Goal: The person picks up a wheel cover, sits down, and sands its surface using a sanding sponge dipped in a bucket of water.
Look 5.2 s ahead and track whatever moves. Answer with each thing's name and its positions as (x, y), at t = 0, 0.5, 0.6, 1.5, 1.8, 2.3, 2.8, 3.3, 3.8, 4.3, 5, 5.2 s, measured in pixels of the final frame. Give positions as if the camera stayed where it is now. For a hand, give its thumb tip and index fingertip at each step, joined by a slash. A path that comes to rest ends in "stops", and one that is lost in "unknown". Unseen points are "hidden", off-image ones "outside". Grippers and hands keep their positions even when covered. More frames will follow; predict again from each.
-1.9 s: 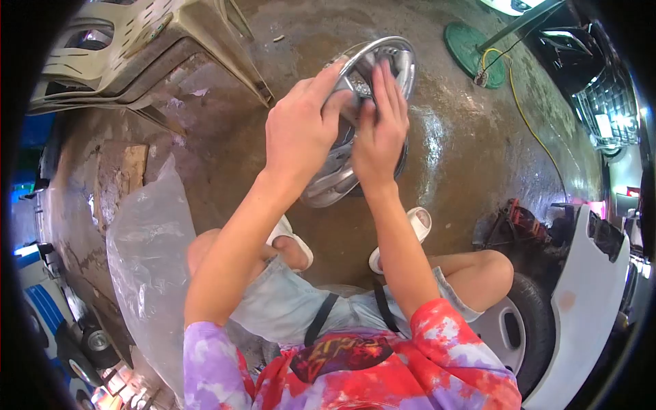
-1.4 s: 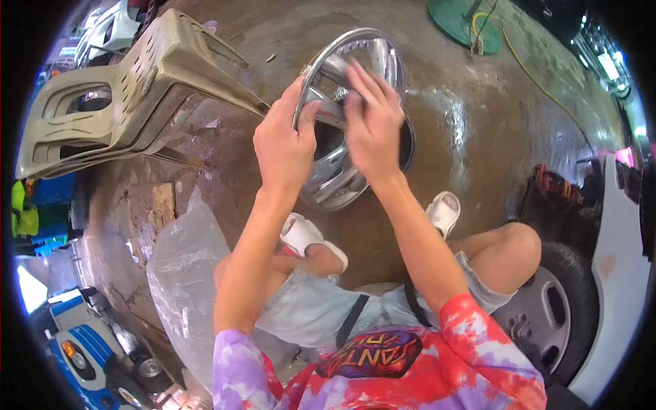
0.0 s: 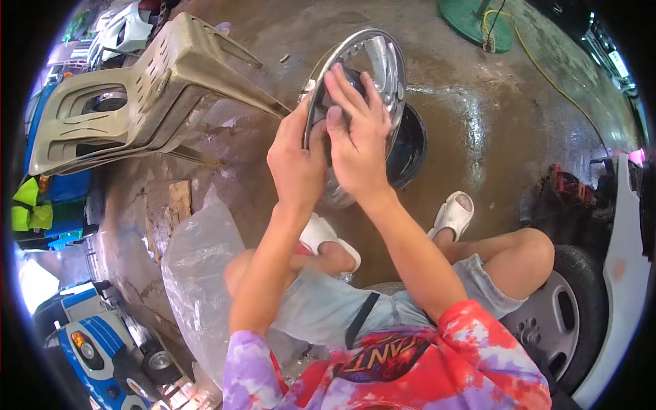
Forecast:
chrome wheel cover: (357, 113) (339, 114) (338, 112) (286, 120) (304, 128) (328, 114) (347, 99) (342, 110) (346, 119) (333, 120) (341, 118) (354, 111)
black sanding sponge: (348, 82) (402, 135) (402, 132) (401, 99) (293, 89) (323, 80) (319, 92) (325, 100) (380, 96) (341, 107) (364, 107) (351, 108)
left hand: (323, 122)/(311, 95) (279, 96)/(272, 95) (284, 89)/(271, 96) (221, 98)/(215, 88) (263, 87)/(259, 78) (299, 87)/(293, 71) (303, 98)/(300, 77) (300, 105)/(301, 86) (301, 100)/(304, 81) (294, 102)/(295, 88) (306, 116)/(302, 91) (313, 121)/(309, 97)
right hand: (326, 116)/(327, 80) (410, 134)/(409, 128) (400, 140)/(399, 138) (407, 88)/(395, 87) (298, 121)/(292, 85) (318, 98)/(319, 66) (309, 116)/(323, 81) (315, 127)/(319, 85) (370, 91)/(367, 68) (341, 130)/(342, 94) (360, 118)/(360, 95) (353, 117)/(351, 94)

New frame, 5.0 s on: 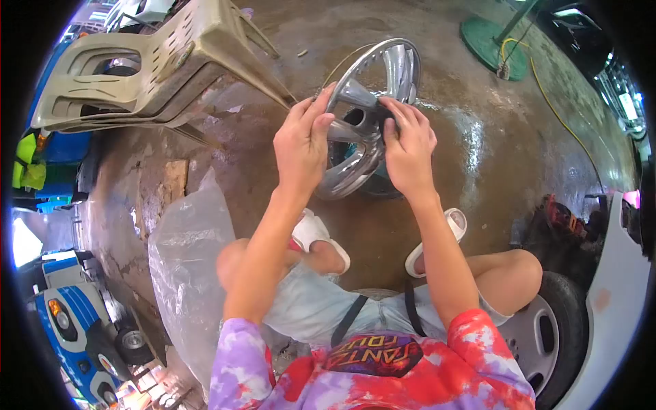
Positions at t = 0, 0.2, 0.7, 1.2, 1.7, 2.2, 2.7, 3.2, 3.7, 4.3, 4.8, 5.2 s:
chrome wheel cover: (365, 119) (379, 115) (378, 117) (366, 114) (364, 113) (365, 117) (372, 113) (374, 110) (372, 113) (372, 113) (367, 114) (363, 113)
black sanding sponge: (385, 113) (375, 111) (402, 101) (432, 64) (434, 73) (439, 75) (430, 82) (412, 95) (422, 90) (423, 88) (421, 95) (397, 124)
left hand: (333, 111)/(331, 87) (339, 118)/(338, 93) (331, 104)/(333, 85) (350, 76)/(350, 62) (359, 67)/(358, 55) (367, 73)/(364, 60) (358, 75)/(357, 61) (354, 66)/(354, 55) (355, 72)/(355, 60) (351, 72)/(351, 60) (353, 66)/(350, 58) (344, 59)/(339, 55)
right hand: (380, 123)/(383, 101) (376, 121)/(377, 99) (409, 127)/(390, 97) (439, 97)/(431, 64) (442, 110)/(416, 79) (464, 96)/(441, 69) (415, 102)/(430, 69) (398, 114)/(419, 85) (403, 104)/(424, 79) (405, 100)/(429, 76) (409, 118)/(418, 83) (387, 130)/(407, 101)

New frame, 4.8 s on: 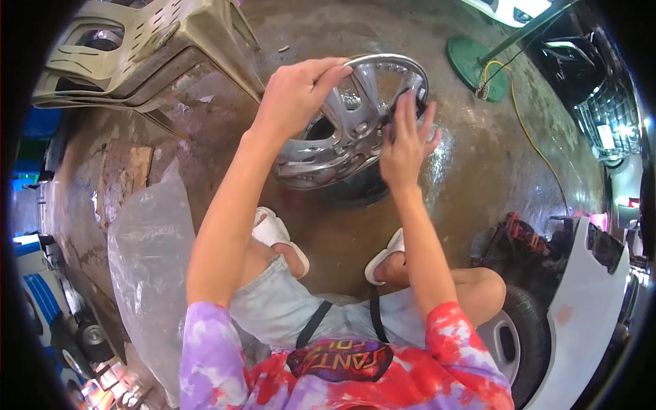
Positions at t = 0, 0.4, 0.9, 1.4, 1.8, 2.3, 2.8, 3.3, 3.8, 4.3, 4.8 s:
chrome wheel cover: (348, 124) (344, 122) (334, 121) (333, 124) (328, 125) (325, 128) (324, 128) (322, 129) (322, 129) (324, 128) (329, 128)
black sanding sponge: (403, 109) (374, 135) (402, 115) (342, 157) (347, 137) (366, 121) (325, 141) (357, 150) (335, 173) (354, 157) (327, 140)
left hand: (343, 72)/(340, 63) (334, 64)/(329, 58) (309, 56)/(307, 55) (303, 52)/(297, 55) (303, 54)/(298, 55) (298, 59)/(296, 62) (295, 59)/(291, 59) (296, 57)/(291, 57) (294, 59)/(288, 62) (293, 59)/(289, 63) (282, 65)/(276, 67)
right hand: (387, 130)/(403, 97) (362, 140)/(387, 113) (384, 135)/(405, 107) (312, 183)/(337, 147) (332, 157)/(351, 132) (355, 120)/(373, 103) (312, 170)/(329, 136) (348, 152)/(362, 133) (317, 191)/(334, 159) (349, 157)/(366, 141) (305, 164)/(328, 132)

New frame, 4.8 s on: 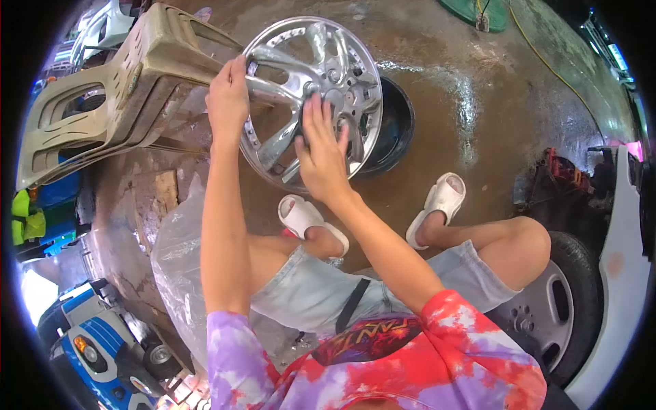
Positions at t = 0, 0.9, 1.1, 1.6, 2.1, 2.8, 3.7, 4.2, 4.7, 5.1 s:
chrome wheel cover: (313, 102) (320, 104) (316, 107) (316, 107) (313, 104) (307, 106) (304, 114) stops
black sanding sponge: (313, 115) (351, 137) (342, 88) (353, 141) (351, 100) (363, 129) (362, 118) (323, 116) (384, 111) (335, 160)
left hand: (239, 61)/(239, 64) (245, 57)/(247, 64) (243, 64)/(245, 71) (242, 62)/(245, 69) (247, 59)/(250, 68) (245, 58)/(250, 69) (242, 65)/(250, 73) stops
right hand: (298, 146)/(312, 107) (332, 146)/(337, 111) (319, 118)/(335, 84) (354, 156)/(356, 137) (331, 118)/(348, 88) (354, 127)/(370, 109) (365, 124)/(375, 104) (322, 149)/(315, 114) (375, 125)/(375, 98) (337, 181)/(325, 155)

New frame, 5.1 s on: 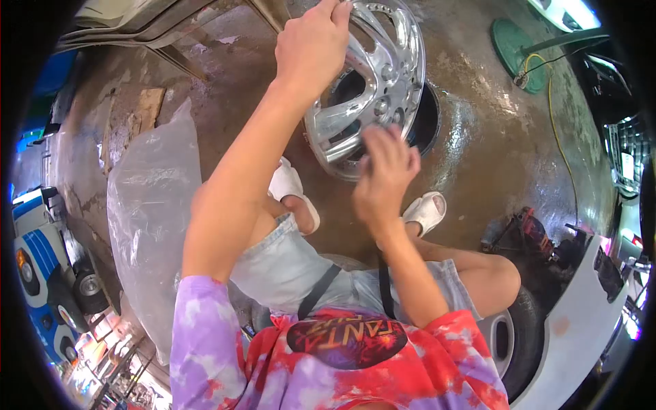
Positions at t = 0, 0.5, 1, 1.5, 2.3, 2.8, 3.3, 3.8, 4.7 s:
black sanding sponge: (373, 141) (384, 138) (375, 145) (349, 156) (378, 149) (383, 135) (383, 137) (414, 135) (407, 112)
right hand: (364, 163)/(367, 133) (381, 155)/(375, 132) (377, 155)/(372, 138) (347, 179)/(336, 153) (378, 162)/(374, 141) (365, 155)/(381, 126) (373, 165)/(375, 134) (411, 137)/(414, 128) (391, 107)/(400, 99)

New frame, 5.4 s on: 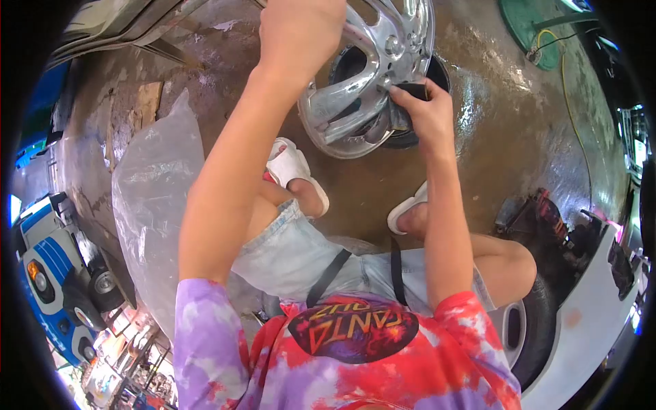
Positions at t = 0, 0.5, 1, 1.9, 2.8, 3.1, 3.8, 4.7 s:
black sanding sponge: (408, 102) (403, 109) (414, 91) (386, 125) (398, 103) (359, 120) (396, 114) (344, 135)
right hand: (392, 89)/(399, 88) (390, 98)/(394, 96) (398, 82)/(405, 82) (373, 114)/(377, 115) (387, 106)/(401, 83) (361, 132)/(363, 101) (399, 129)/(386, 110) (359, 139)/(344, 130)

